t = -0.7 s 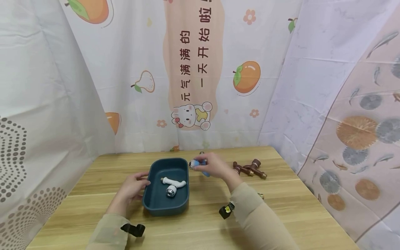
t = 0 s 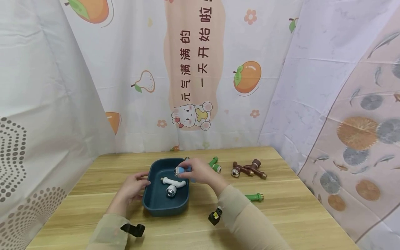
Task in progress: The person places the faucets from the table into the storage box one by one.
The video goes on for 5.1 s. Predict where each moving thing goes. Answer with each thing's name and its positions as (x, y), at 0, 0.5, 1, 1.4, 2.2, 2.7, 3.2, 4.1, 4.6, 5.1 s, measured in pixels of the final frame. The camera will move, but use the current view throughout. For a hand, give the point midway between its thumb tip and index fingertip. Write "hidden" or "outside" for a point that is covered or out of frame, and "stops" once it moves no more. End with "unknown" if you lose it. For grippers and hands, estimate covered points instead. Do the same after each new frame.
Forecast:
blue faucet: (186, 172) (175, 179) (173, 181) (172, 182) (165, 192) stops
right hand: (176, 174) (166, 182) (164, 185) (164, 187) (166, 184) (171, 181) (180, 176) (200, 173) (211, 173) (220, 176)

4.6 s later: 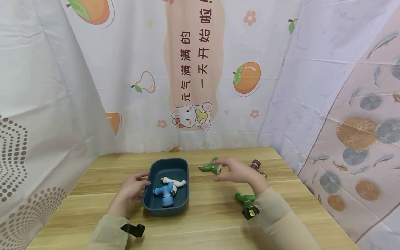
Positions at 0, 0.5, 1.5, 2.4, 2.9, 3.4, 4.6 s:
right hand: (211, 173) (220, 176) (236, 184) (242, 195) (244, 199) (245, 203) (246, 208)

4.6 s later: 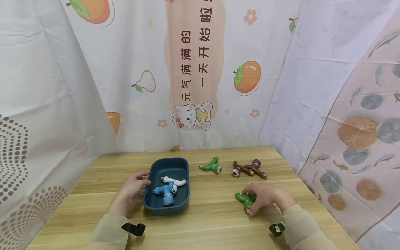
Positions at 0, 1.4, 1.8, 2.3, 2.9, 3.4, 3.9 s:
green faucet: (246, 199) (245, 194) (244, 190) (241, 185) (234, 182) (227, 181) (219, 179)
right hand: (246, 207) (243, 201) (241, 197) (238, 191) (230, 188) (224, 187) (217, 186)

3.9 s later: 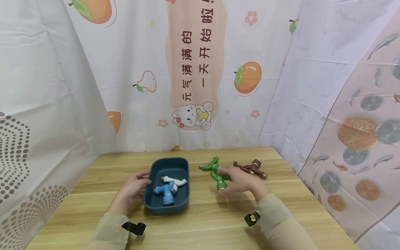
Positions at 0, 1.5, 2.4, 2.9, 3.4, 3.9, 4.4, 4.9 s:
green faucet: (219, 179) (195, 172) (179, 174) (173, 177) (168, 176) (164, 174) (163, 181) (163, 181)
right hand: (217, 185) (191, 178) (174, 181) (169, 183) (165, 182) (159, 179) (161, 180) (164, 178)

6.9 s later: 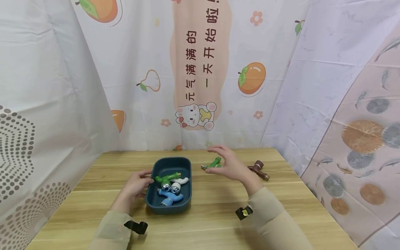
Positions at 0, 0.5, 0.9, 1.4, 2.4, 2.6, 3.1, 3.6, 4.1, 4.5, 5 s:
right hand: (205, 162) (219, 157) (227, 155) (236, 154) (253, 153) (256, 154) (261, 158) (264, 162) (263, 167) (263, 170) (262, 172)

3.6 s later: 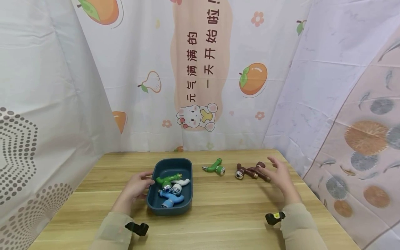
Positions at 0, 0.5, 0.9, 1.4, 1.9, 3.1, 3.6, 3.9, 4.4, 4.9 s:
right hand: (265, 163) (265, 168) (265, 172) (264, 173) (261, 176) (264, 179) (264, 179) (264, 177) (265, 176) (269, 171)

